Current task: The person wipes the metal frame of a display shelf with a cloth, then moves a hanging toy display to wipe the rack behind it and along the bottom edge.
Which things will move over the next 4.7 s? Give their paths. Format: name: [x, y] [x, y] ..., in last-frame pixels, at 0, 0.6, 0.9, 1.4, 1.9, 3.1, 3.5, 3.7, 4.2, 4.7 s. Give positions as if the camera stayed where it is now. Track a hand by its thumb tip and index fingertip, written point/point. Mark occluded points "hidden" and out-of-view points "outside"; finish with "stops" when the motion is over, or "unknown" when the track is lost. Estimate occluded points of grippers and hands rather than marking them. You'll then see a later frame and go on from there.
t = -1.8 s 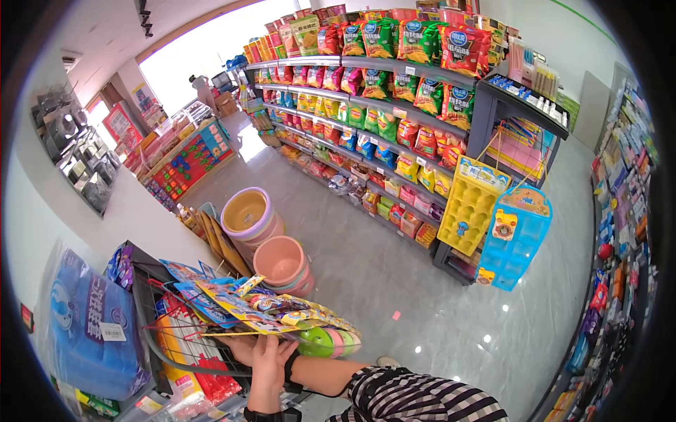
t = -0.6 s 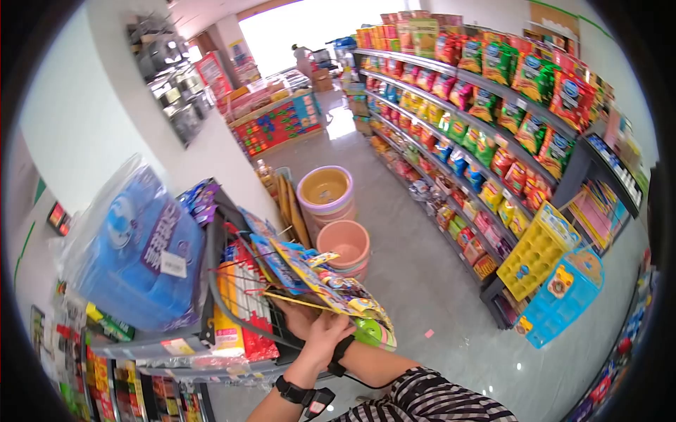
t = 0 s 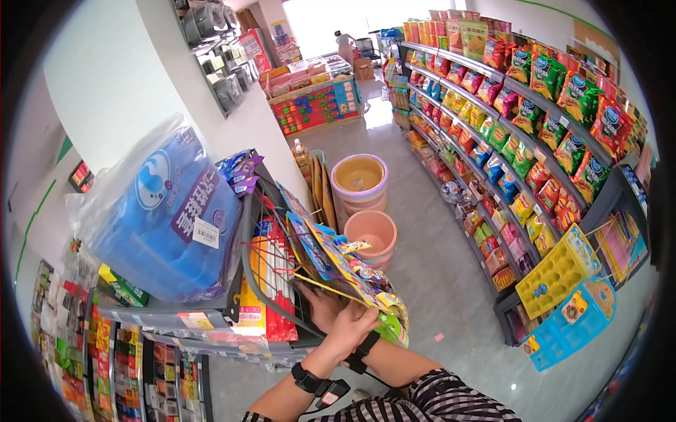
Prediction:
dark checked cloth: hidden [325, 304] [305, 294] [318, 321] [310, 291] [324, 316] [324, 322] [328, 327] [311, 290] [316, 290]
right hand: [316, 298]/[299, 277] [374, 308]/[362, 283] [317, 307]/[305, 296] [325, 339]/[316, 324] [318, 298]/[312, 282] [330, 330]/[320, 316] [326, 333]/[316, 316] [325, 323]/[316, 306] [319, 300]/[308, 282] [320, 304]/[314, 283]

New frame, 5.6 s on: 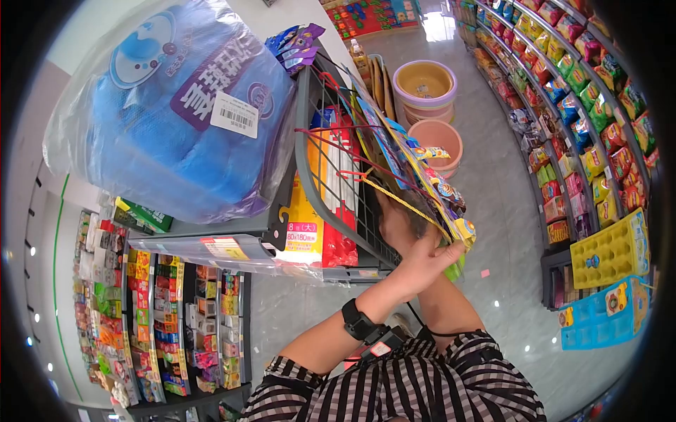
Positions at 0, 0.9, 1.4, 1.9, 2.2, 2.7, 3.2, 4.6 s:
dark checked cloth: hidden hidden hidden [412, 307] [423, 309] [444, 323] [506, 310] [412, 307]
pack of green and pink toy balls: [454, 267] [455, 263] [460, 261] [456, 266] [457, 274] [419, 287] [418, 279] [437, 257]
bunch of lollipop display cards: [418, 177] [420, 177] [422, 176] [416, 185] [415, 186] [396, 202] [406, 204] hidden
left hand: [461, 242]/[453, 214] [460, 247]/[452, 217] [457, 249]/[452, 221] [447, 249]/[447, 232] [440, 248]/[444, 238] [408, 282]/[403, 262] [407, 280]/[398, 274] [454, 293]/[425, 259]
right hand: [389, 210]/[376, 185] [393, 205]/[390, 188] [397, 214]/[394, 193] [421, 314]/[410, 293] [431, 318]/[426, 298] [453, 330]/[445, 315] [508, 315]/[500, 307] [425, 301]/[418, 288]

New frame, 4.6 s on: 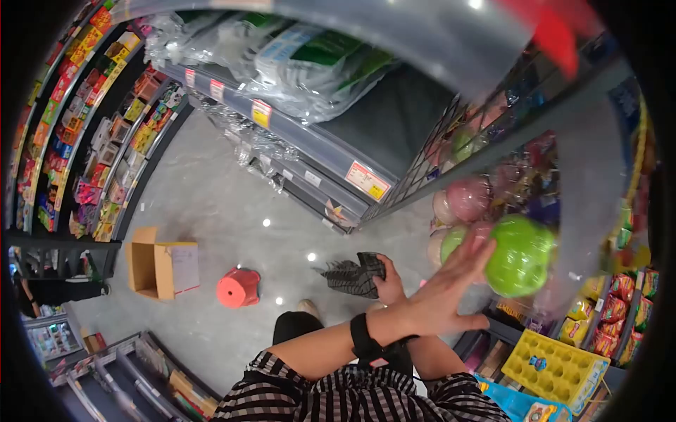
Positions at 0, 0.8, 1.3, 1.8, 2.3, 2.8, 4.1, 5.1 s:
dark checked cloth: [354, 276] [407, 167] [407, 178] [438, 127] [460, 134] [446, 130] [502, 135] [458, 129]
pack of green and pink toy balls: [507, 248] [524, 248] [525, 249] [528, 248] [534, 250] [538, 250] [549, 254] hidden
bunch of lollipop display cards: hidden [482, 127] [496, 116] [506, 106] [525, 99] [517, 104] [549, 107] hidden
left hand: [481, 321]/[490, 236] [469, 297]/[501, 257] [473, 301]/[499, 257] [477, 306]/[503, 260] [481, 304]/[513, 262] [485, 307]/[515, 263] [493, 311]/[529, 271] unknown
right hand: [375, 280]/[378, 257] [393, 187]/[402, 172] [400, 192]/[408, 176] [430, 140]/[435, 130] [463, 133]/[463, 128] [434, 143]/[440, 132] [493, 142]/[518, 118] [449, 141]/[461, 137]

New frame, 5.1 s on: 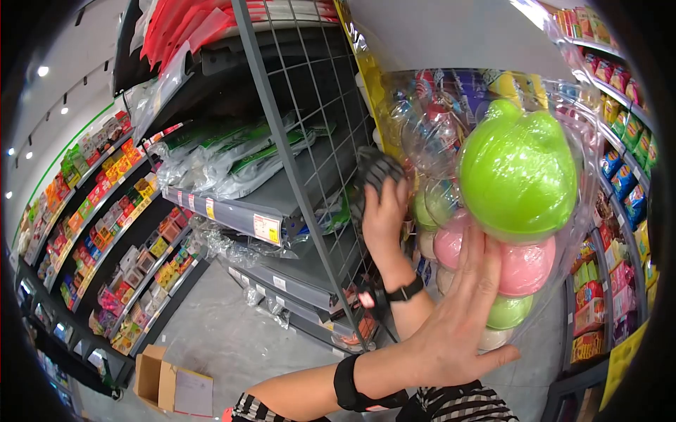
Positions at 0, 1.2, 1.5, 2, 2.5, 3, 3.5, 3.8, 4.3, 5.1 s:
dark checked cloth: [375, 174] [379, 205] [376, 251] [383, 234] [382, 240] [385, 250] [380, 240] [379, 236] [369, 245] [356, 280]
pack of green and pink toy balls: hidden [509, 206] [507, 209] [501, 209] [498, 211] [496, 213] [497, 213] [494, 215] [489, 218] [483, 225]
bunch of lollipop display cards: hidden [388, 123] [387, 127] [379, 130] [378, 126] [379, 134] [380, 144] [377, 146] [371, 148] [365, 144]
right hand: [372, 190]/[384, 180] [387, 214]/[382, 197] [393, 229]/[393, 210] [387, 206]/[386, 187] [390, 216]/[387, 189] [394, 228]/[388, 202] [385, 246]/[380, 222] [385, 250]/[378, 223] [379, 262]/[368, 234] [359, 293]/[353, 268]

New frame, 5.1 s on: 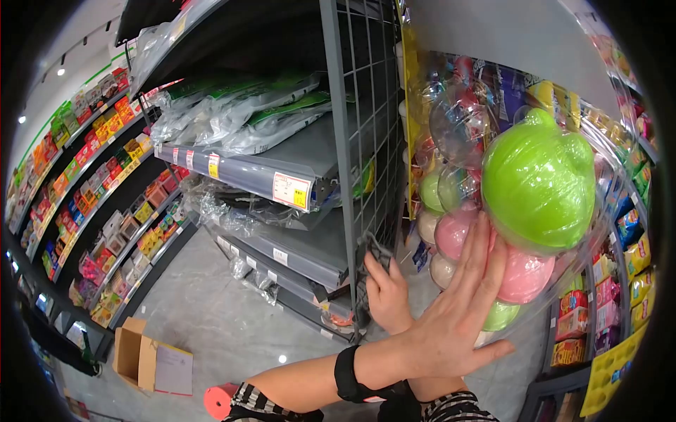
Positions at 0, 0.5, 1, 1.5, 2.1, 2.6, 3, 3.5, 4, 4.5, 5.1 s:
dark checked cloth: [372, 258] [362, 276] [380, 231] [370, 241] [359, 269] [370, 303] [380, 251] [369, 294] [349, 330] [358, 332] [373, 298]
pack of green and pink toy balls: [531, 211] [530, 212] [529, 212] [529, 213] hidden hidden hidden [515, 218] [504, 229] [522, 217] [520, 217]
bunch of lollipop display cards: [423, 111] [420, 116] [418, 122] [414, 132] hidden hidden hidden [403, 144] [392, 144] [402, 139] [403, 151]
right hand: [374, 273]/[370, 246] [368, 292]/[365, 266] [383, 248]/[383, 221] [377, 264]/[371, 234] [365, 283]/[358, 258] [383, 281]/[387, 256] [382, 266]/[383, 240] [377, 280]/[373, 253] [369, 300]/[364, 275] [379, 308]/[383, 286] [377, 297]/[379, 273]

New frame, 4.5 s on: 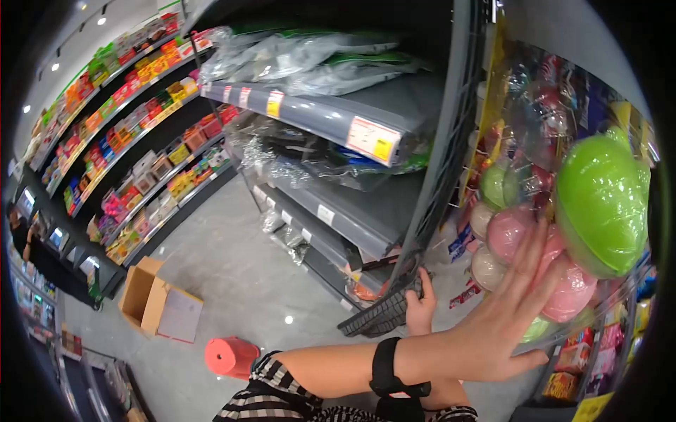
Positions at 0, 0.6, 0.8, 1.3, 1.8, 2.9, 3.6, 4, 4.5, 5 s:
dark checked cloth: [387, 310] [407, 278] [398, 293] [389, 311] [433, 235] [424, 253] [429, 243] [432, 228] [410, 287] [404, 274]
pack of green and pink toy balls: [591, 227] [589, 226] [585, 228] [589, 226] [585, 226] [578, 228] [583, 227] [584, 228] [586, 229] [574, 227]
bunch of lollipop display cards: [496, 116] [494, 128] [491, 133] [489, 138] [491, 138] [485, 142] [489, 136] [489, 135] [490, 134] [476, 142]
left hand: [536, 351]/[567, 248] [538, 342]/[562, 245] [534, 339]/[559, 245] [537, 337]/[567, 247] [535, 340]/[573, 250] [531, 340]/[563, 249] [525, 338]/[562, 252] unknown
right hand: [414, 290]/[422, 268] [412, 278]/[420, 253] [414, 273]/[418, 250] [402, 297]/[406, 272] [441, 219]/[447, 196] [429, 251]/[429, 230] [436, 237]/[440, 216] [438, 232]/[443, 212] [423, 273]/[429, 253] [411, 274]/[411, 254]

